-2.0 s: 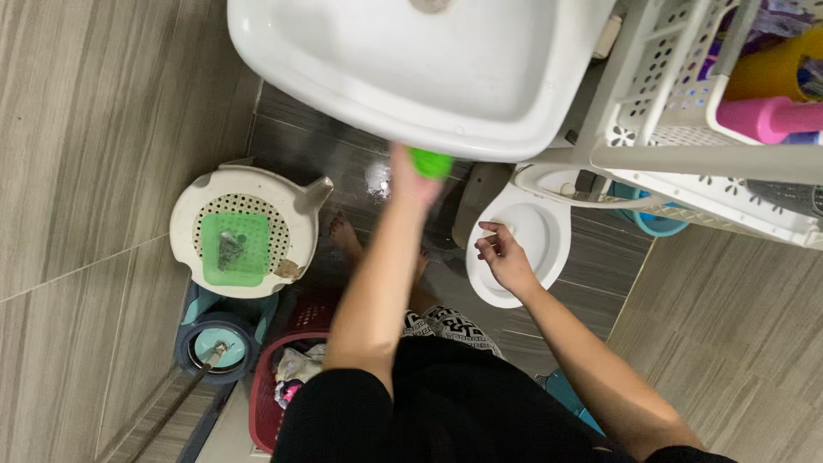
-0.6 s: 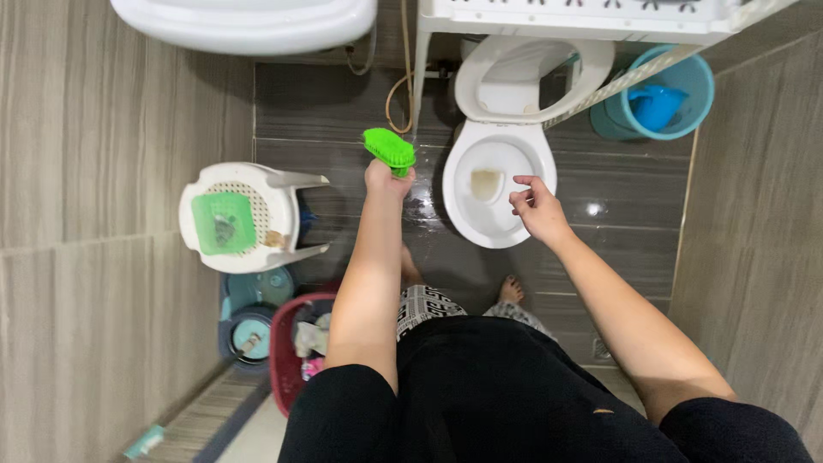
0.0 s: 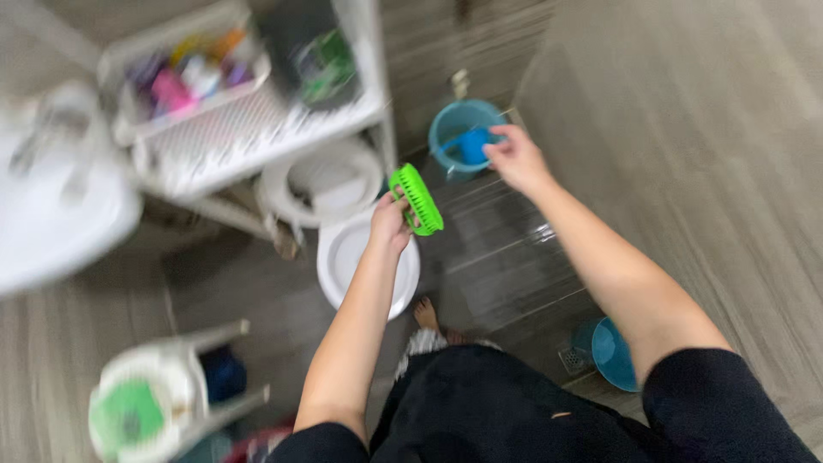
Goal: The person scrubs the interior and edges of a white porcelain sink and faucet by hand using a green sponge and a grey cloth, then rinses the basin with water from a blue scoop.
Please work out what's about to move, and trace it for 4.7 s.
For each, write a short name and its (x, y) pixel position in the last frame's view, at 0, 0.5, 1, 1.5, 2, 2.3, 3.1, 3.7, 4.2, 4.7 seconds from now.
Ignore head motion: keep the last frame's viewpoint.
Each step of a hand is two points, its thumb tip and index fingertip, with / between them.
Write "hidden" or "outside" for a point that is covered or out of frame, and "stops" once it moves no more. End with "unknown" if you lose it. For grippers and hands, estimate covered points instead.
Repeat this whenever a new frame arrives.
green scrub brush: (417, 199) (469, 58) (466, 101) (485, 165) (476, 177) (494, 173) (492, 172) (413, 258) (310, 299) (200, 271)
blue water scoop: (472, 145) (472, 145) (472, 145) (472, 145) (472, 145) (517, 98) (501, 84) (444, 202) (312, 299) (107, 286)
left hand: (406, 194)/(406, 187) (463, 49)/(467, 42) (456, 96)/(456, 91) (479, 165)/(475, 160) (472, 178)/(468, 173) (487, 173)/(485, 168) (482, 173)/(487, 168) (392, 269)/(393, 255) (288, 313)/(298, 295) (167, 285)/(179, 260)
right hand: (486, 147)/(491, 130) outside (529, 48)/(532, 44) unknown

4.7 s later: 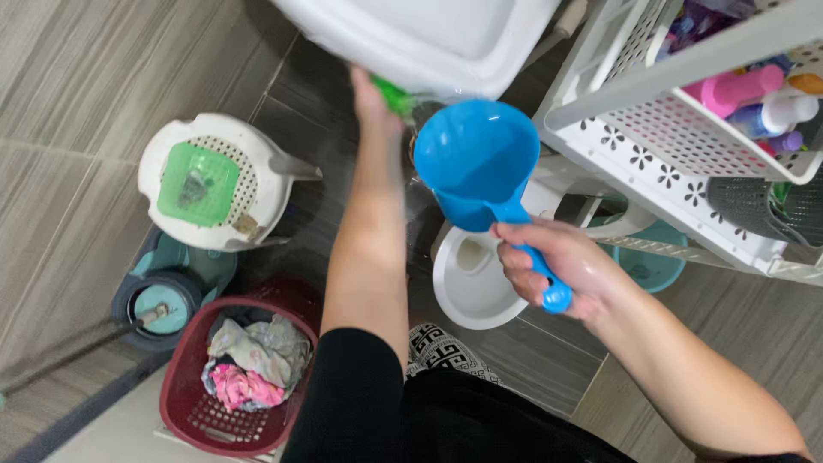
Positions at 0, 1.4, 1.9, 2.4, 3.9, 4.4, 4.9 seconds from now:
green scrub brush: (392, 95) (384, 82) hidden hidden outside (389, 4) (403, 18)
blue water scoop: (478, 167) outside outside outside outside outside outside
left hand: (361, 62)/(393, 54) (382, 46)/(385, 30) (322, 16)/(350, 20) (369, 31)/(389, 35) (375, 6)/outside outside outside
right hand: (507, 229)/(500, 238) (416, 77)/(376, 82) (408, 71)/(368, 65) (450, 133)/(412, 139) (474, 106)/(455, 105) (382, 30)/(407, 5) (393, 53)/(424, 20)

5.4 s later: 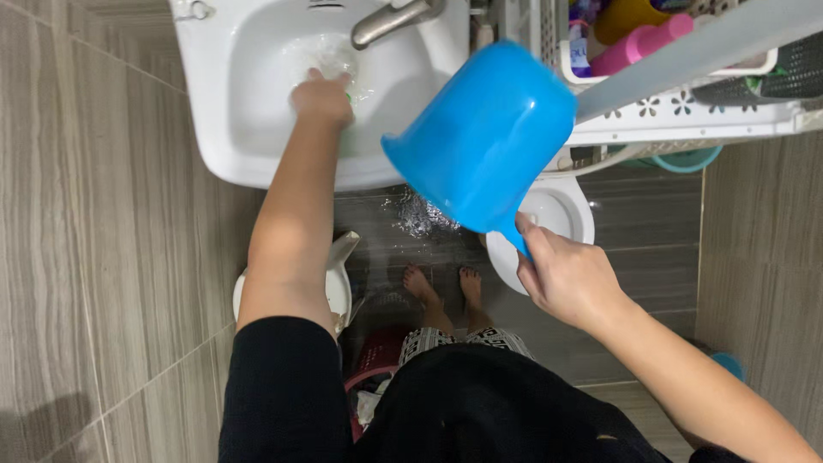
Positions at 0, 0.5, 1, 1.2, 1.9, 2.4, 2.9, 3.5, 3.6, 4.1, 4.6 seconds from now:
green scrub brush: (423, 128) (420, 129) (417, 130) (421, 122) (391, 213) (535, 262) (637, 254) (636, 215) (629, 215) (623, 224) (625, 220)
blue water scoop: (482, 139) (477, 188) (484, 198) (488, 198) (514, 209) (704, 261) (693, 203) (664, 160) (584, 81) stops
left hand: (340, 112)/(341, 77) (338, 102)/(329, 77) (429, 132)/(400, 105) (431, 136)/(403, 94) (406, 207)/(363, 182) (531, 237)/(530, 241) (626, 237)/(632, 245) (626, 205)/(631, 211) (619, 204)/(624, 210) (612, 214)/(618, 219) (605, 212)/(622, 213)
right hand: (522, 261)/(518, 218) (534, 291)/(528, 243) (544, 293)/(536, 253) (546, 292)/(539, 252) (584, 326)/(578, 286) (698, 323)/(702, 314) (709, 232)/(699, 233) (686, 162)/(694, 153) (696, 148)/(712, 130) (713, 144)/(710, 130) (603, 222)/(590, 228)

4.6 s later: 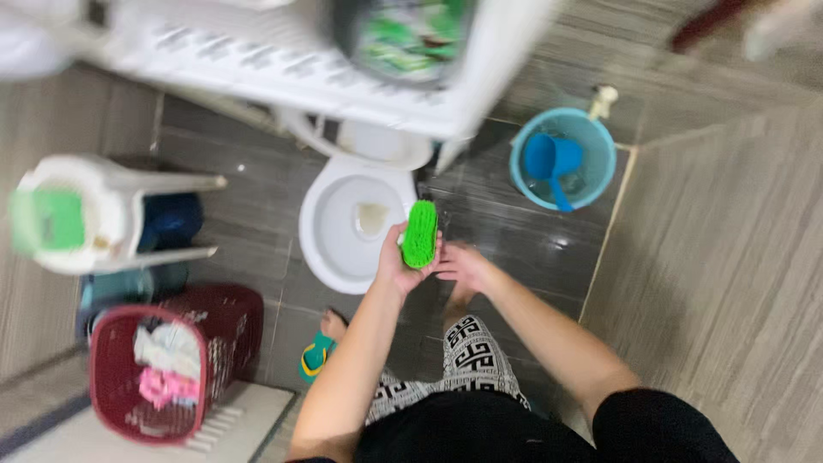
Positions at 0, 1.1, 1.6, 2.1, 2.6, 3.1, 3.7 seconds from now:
green scrub brush: (419, 234) outside outside outside outside hidden hidden
green plastic tray: (48, 220) (48, 220) (48, 220) (88, 266) (32, 251) (26, 240) (26, 240)
grey cloth: (10, 292) (10, 292) (10, 292) (7, 275) (5, 258) outside outside
left hand: (403, 223)/(430, 226) outside/(13, 282) (28, 288)/(24, 285) (65, 276)/(59, 265) outside outside outside
right hand: (443, 238)/(434, 245) outside outside outside (5, 256)/outside outside outside

